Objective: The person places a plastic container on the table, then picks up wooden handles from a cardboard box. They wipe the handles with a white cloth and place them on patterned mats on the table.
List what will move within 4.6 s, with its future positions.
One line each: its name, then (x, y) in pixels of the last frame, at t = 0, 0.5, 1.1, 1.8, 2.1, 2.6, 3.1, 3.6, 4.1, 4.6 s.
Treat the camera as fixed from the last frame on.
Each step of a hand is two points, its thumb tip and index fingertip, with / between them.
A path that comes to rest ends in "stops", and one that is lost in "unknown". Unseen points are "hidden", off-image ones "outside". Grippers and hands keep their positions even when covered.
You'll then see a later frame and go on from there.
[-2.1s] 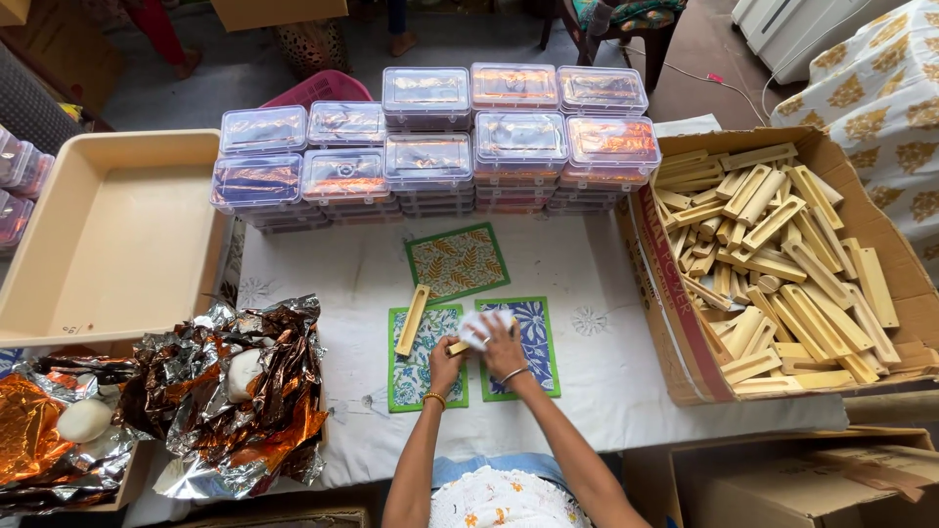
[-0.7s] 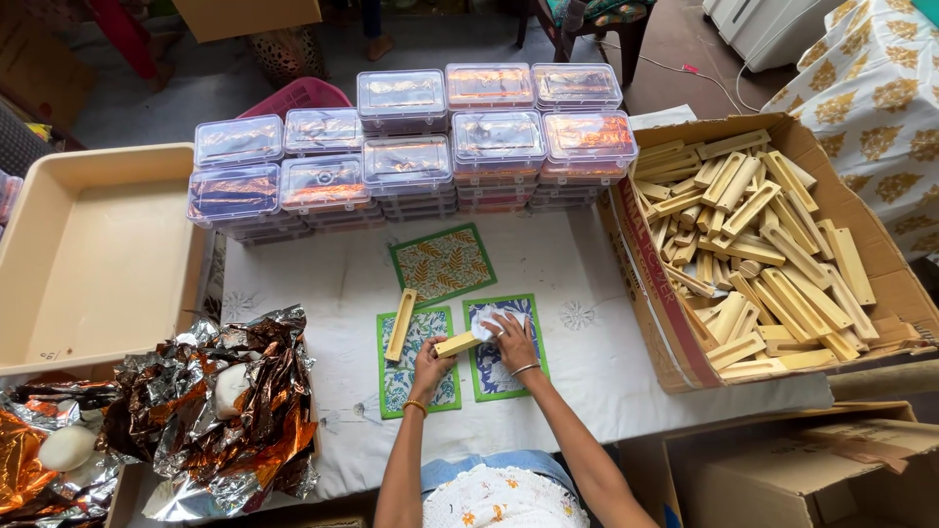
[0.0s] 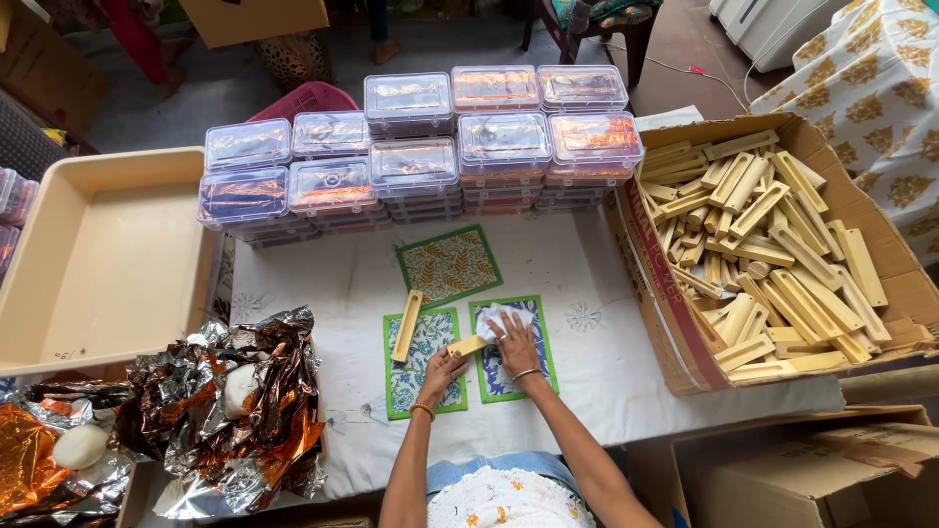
pale wooden handle: (475, 342) (489, 335) (491, 336) (487, 334) (471, 342) (485, 359) (490, 343) (495, 340) (504, 332) (494, 339)
white cloth: (502, 321) (457, 338) (474, 334) (465, 335) (486, 322) (499, 321) (507, 318) (508, 308) (512, 307) (504, 309)
left hand: (458, 349)/(463, 339) (432, 341)/(453, 339) (465, 362)/(463, 344) (463, 357)/(454, 338) (459, 356)/(447, 335) (484, 353)/(487, 357) (490, 345)/(487, 341) stops
right hand: (495, 339)/(484, 318) (457, 362)/(441, 342) (470, 354)/(458, 337) (466, 355)/(451, 336) (482, 345)/(463, 327) (506, 330)/(505, 327) (502, 321)/(512, 316) (513, 305)/(516, 302) (524, 298)/(517, 314) (511, 307)/(511, 304)

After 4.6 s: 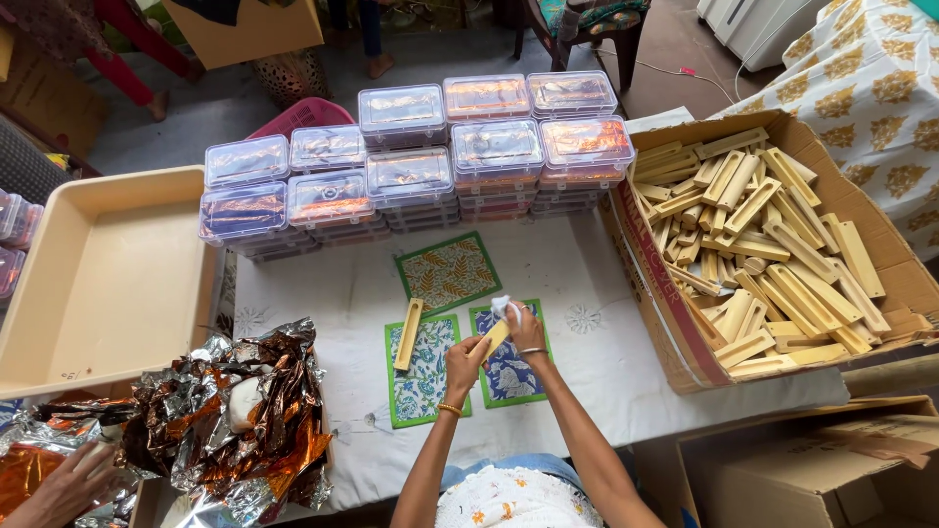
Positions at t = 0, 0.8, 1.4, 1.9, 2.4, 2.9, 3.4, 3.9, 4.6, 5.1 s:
pale wooden handle: (494, 337) (484, 344) (487, 344) (491, 332) (490, 332) (487, 308) (492, 311) (499, 330) (470, 347) (476, 339)
white cloth: (503, 308) (493, 301) (502, 296) (509, 301) (497, 297) (489, 306) (511, 277) (503, 286) (478, 346) (504, 313)
left hand: (488, 339)/(490, 340) (482, 341)/(481, 332) (479, 338)/(488, 345) (495, 347)/(485, 343) (485, 333)/(494, 352) (480, 334)/(479, 334) (484, 331)/(494, 348) (496, 345)/(502, 372) (449, 326)/(446, 312) (448, 335)/(444, 333)
right hand: (509, 305)/(510, 302) (489, 303)/(493, 300) (492, 299)/(486, 303) (507, 300)/(497, 307) (508, 298)/(487, 304) (489, 309)/(478, 324) (518, 281)/(495, 285) (500, 284)/(492, 293) (474, 345)/(473, 351) (500, 316)/(505, 316)

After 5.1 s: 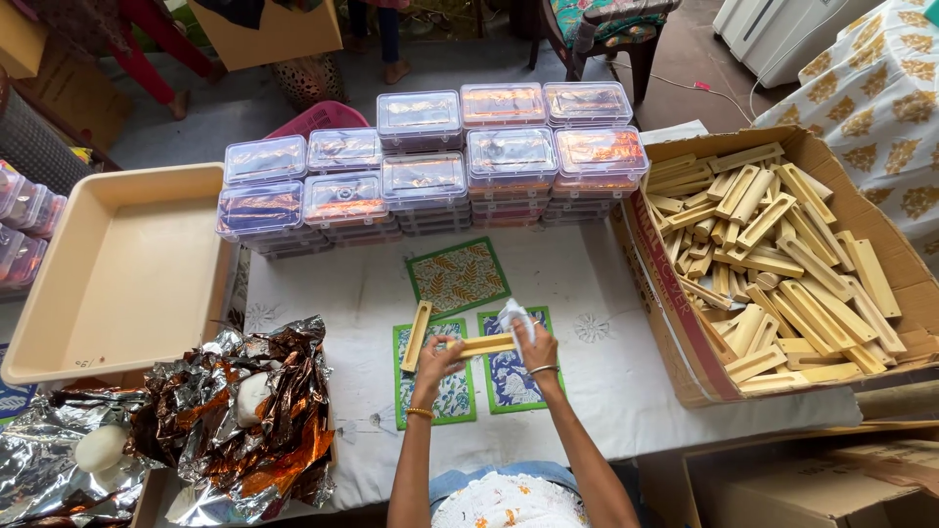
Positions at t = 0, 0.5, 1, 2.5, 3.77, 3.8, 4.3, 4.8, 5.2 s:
pale wooden handle: (486, 345) (498, 344) (503, 354) (488, 338) (501, 332) (498, 333) (481, 341) (474, 344) (469, 345)
pale wooden handle: (415, 336) (415, 336) (415, 336) (415, 336) (473, 348) (471, 347) (479, 350) hidden hidden
white cloth: (515, 320) (533, 315) (528, 321) (568, 327) (589, 319) stops
left hand: (457, 340)/(454, 338) (482, 348)/(482, 352) (480, 350)/(481, 371) (464, 341)/(461, 346) (438, 364)/(448, 331) (439, 363)/(444, 331) (444, 363)/(438, 337) (430, 361)/(419, 337) (288, 369)/(263, 364)
right hand: (510, 322)/(515, 323) (539, 319)/(537, 320) (537, 323)/(535, 322) (570, 322)/(556, 344) (511, 353)/(515, 330) (510, 352)/(512, 329) (503, 342)/(487, 329) (490, 350)/(480, 334) (487, 352)/(477, 335)

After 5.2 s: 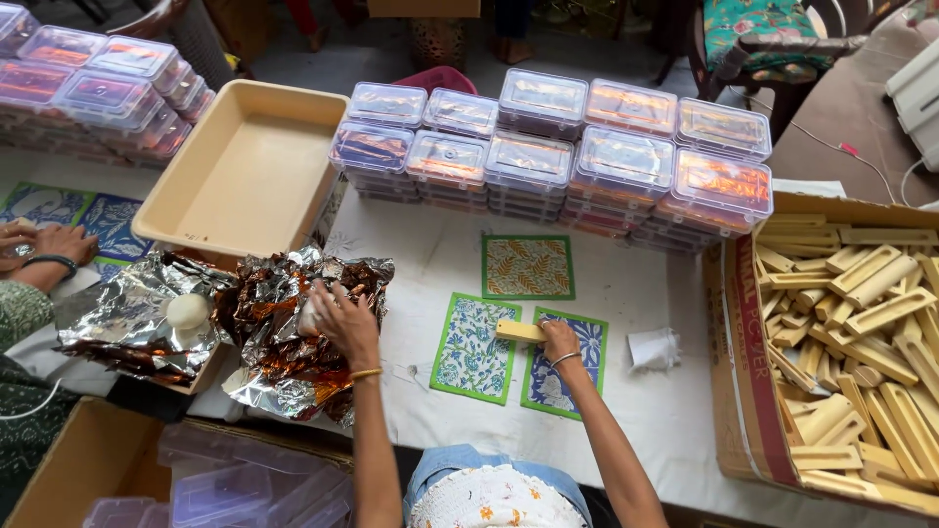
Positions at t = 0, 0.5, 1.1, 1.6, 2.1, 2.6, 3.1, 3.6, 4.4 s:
silver and copper foil sheet: hidden hidden hidden hidden hidden (332, 280) (331, 283) (350, 278) (513, 290)
left hand: (362, 295)/(343, 284) (349, 298)/(346, 303) (328, 258)/(319, 263) (313, 269)/(317, 273) (330, 281)/(332, 283) (345, 298)/(331, 291) (353, 304)/(326, 297) (356, 304)/(325, 294) (448, 292)/(426, 273)
right hand: (541, 344)/(537, 324) (538, 342)/(535, 322) (539, 341)/(536, 321) (538, 340)/(535, 320) (460, 320)/(470, 287) (340, 281)/(338, 278) (348, 276)/(348, 276) (382, 277)/(379, 271) (558, 319)/(555, 325)

